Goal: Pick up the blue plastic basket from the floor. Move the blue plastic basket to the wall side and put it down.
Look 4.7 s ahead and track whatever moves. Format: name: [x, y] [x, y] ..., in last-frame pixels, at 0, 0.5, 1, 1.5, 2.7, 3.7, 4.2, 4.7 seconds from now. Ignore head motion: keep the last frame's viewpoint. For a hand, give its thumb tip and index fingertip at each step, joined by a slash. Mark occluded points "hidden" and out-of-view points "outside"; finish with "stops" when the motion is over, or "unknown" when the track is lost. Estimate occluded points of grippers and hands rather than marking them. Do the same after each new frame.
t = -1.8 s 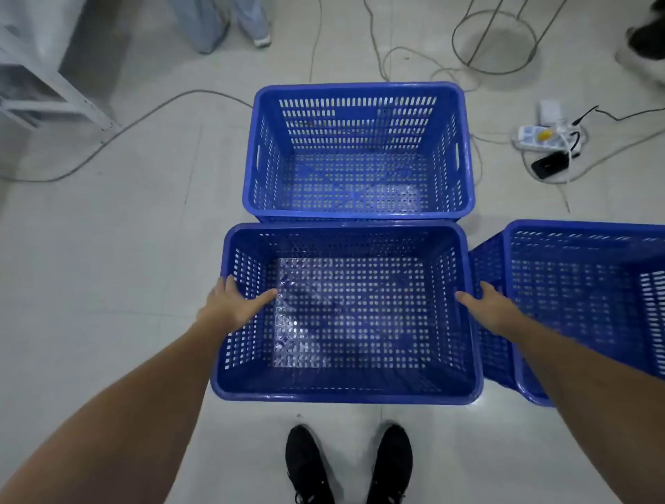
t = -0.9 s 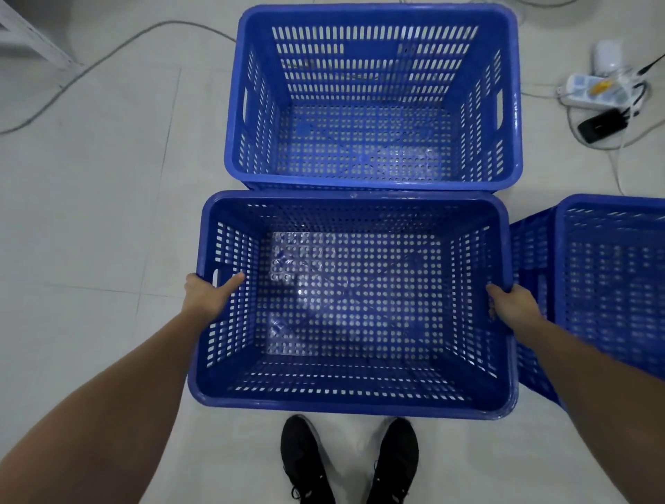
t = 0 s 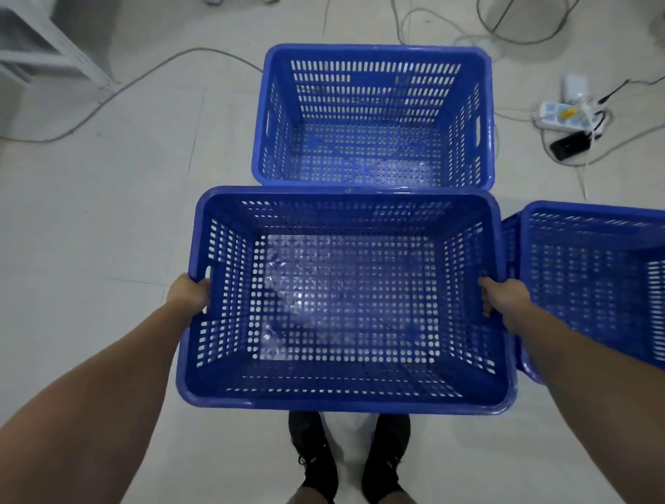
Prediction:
dark blue plastic basket: [346, 298] [286, 298] [129, 428] hidden hidden hidden hidden hidden
left hand: [207, 282]/[205, 286] [43, 272]/[40, 280] outside unknown
right hand: [480, 284]/[486, 295] [518, 260]/[528, 278] outside unknown

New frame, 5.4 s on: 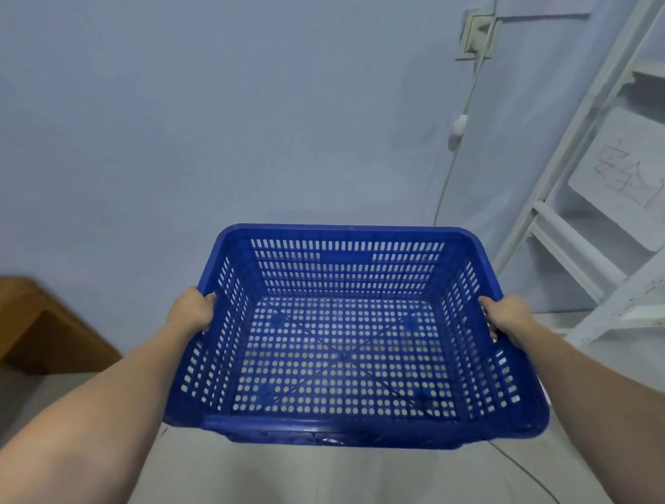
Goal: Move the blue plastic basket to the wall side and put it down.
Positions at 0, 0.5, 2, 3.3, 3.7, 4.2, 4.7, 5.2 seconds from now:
dark blue plastic basket: [348, 335] [335, 319] [334, 356] [335, 371] [336, 373] stops
left hand: [212, 292]/[204, 303] [222, 299]/[214, 308] [262, 347]/[257, 353] [266, 366]/[262, 371] [267, 368]/[264, 374] [267, 364]/[262, 369] [267, 367]/[262, 372] [278, 355]/[265, 350]
right hand: [484, 300]/[490, 321] [439, 288]/[445, 307] [401, 338]/[406, 349] [398, 354]/[403, 365] [397, 354]/[402, 364] [393, 354]/[397, 363] [393, 356]/[396, 364] [376, 350]/[390, 339]

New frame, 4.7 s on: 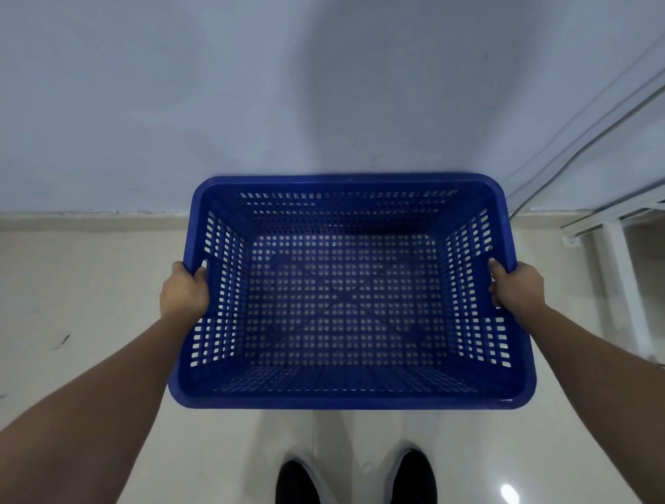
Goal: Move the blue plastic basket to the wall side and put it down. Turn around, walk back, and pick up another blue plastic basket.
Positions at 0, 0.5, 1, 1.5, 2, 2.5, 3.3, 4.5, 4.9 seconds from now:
dark blue plastic basket: [348, 293] [402, 345] stops
left hand: [200, 268]/[191, 277] [203, 258]/[176, 238] unknown
right hand: [493, 260]/[495, 277] [471, 254]/[506, 227] unknown

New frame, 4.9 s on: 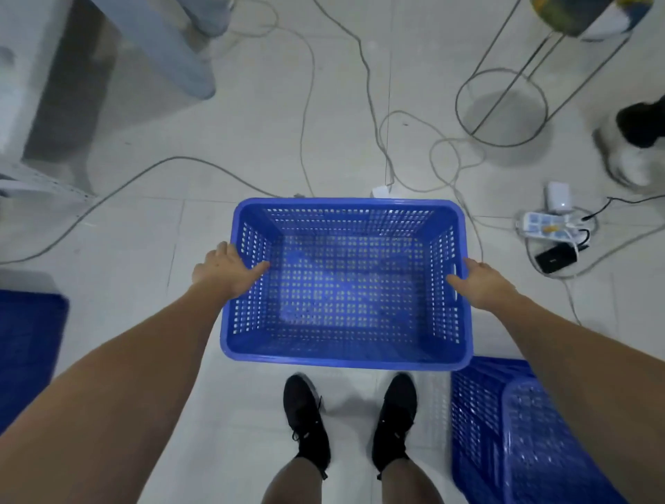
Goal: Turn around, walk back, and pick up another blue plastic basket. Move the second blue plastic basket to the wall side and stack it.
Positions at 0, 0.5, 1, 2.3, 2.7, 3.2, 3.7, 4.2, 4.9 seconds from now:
bright blue plastic basket: [348, 284] [348, 283] [348, 283] [354, 190] outside hidden hidden hidden hidden
left hand: [268, 262]/[231, 247] [259, 265]/[224, 275] [236, 280]/[227, 277] [68, 108]/[58, 130] unknown
right hand: [448, 274]/[465, 258] [443, 284]/[469, 276] [454, 281]/[455, 287] [634, 138]/[650, 159] unknown

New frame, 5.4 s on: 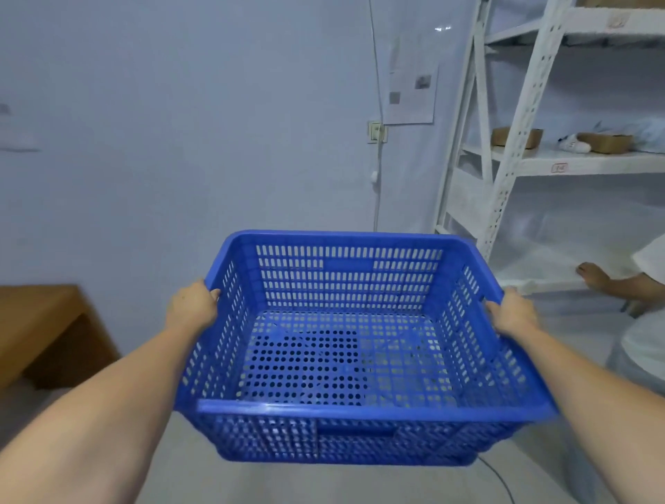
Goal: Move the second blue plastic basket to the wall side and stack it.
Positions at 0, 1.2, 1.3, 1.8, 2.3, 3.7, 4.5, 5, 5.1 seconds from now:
bright blue plastic basket: [351, 346] [309, 268] [308, 270] [303, 289] [303, 310] [303, 322] stops
left hand: [215, 290]/[202, 297] [230, 259]/[222, 263] [232, 262]/[225, 267] [239, 282]/[232, 286] [243, 307]/[236, 311] [245, 321]/[239, 326] stops
right hand: [488, 304]/[501, 305] [387, 261]/[396, 262] [384, 265]/[393, 266] [371, 286]/[378, 289] [362, 305]/[368, 307] [358, 313]/[363, 316] stops

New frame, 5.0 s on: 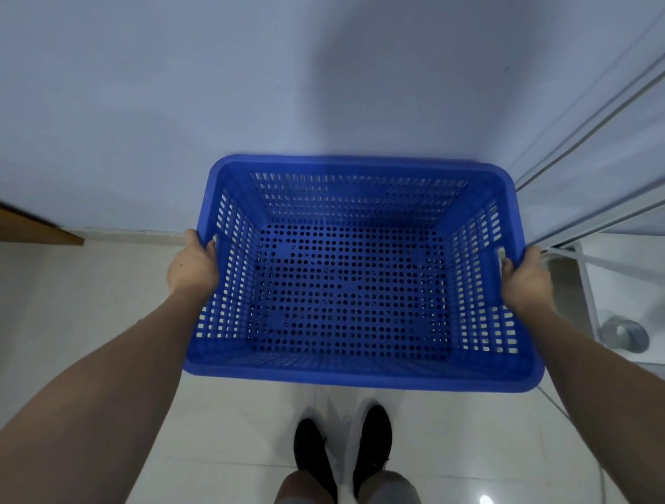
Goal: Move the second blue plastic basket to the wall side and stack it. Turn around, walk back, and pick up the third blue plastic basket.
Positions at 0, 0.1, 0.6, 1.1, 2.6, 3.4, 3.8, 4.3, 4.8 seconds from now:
left hand: [210, 240]/[200, 250] [209, 240]/[199, 250] [219, 241]/[200, 247] [242, 176]/[205, 136] unknown
right hand: [507, 257]/[518, 265] [507, 257]/[518, 265] [505, 257]/[521, 266] [495, 190]/[525, 155] unknown

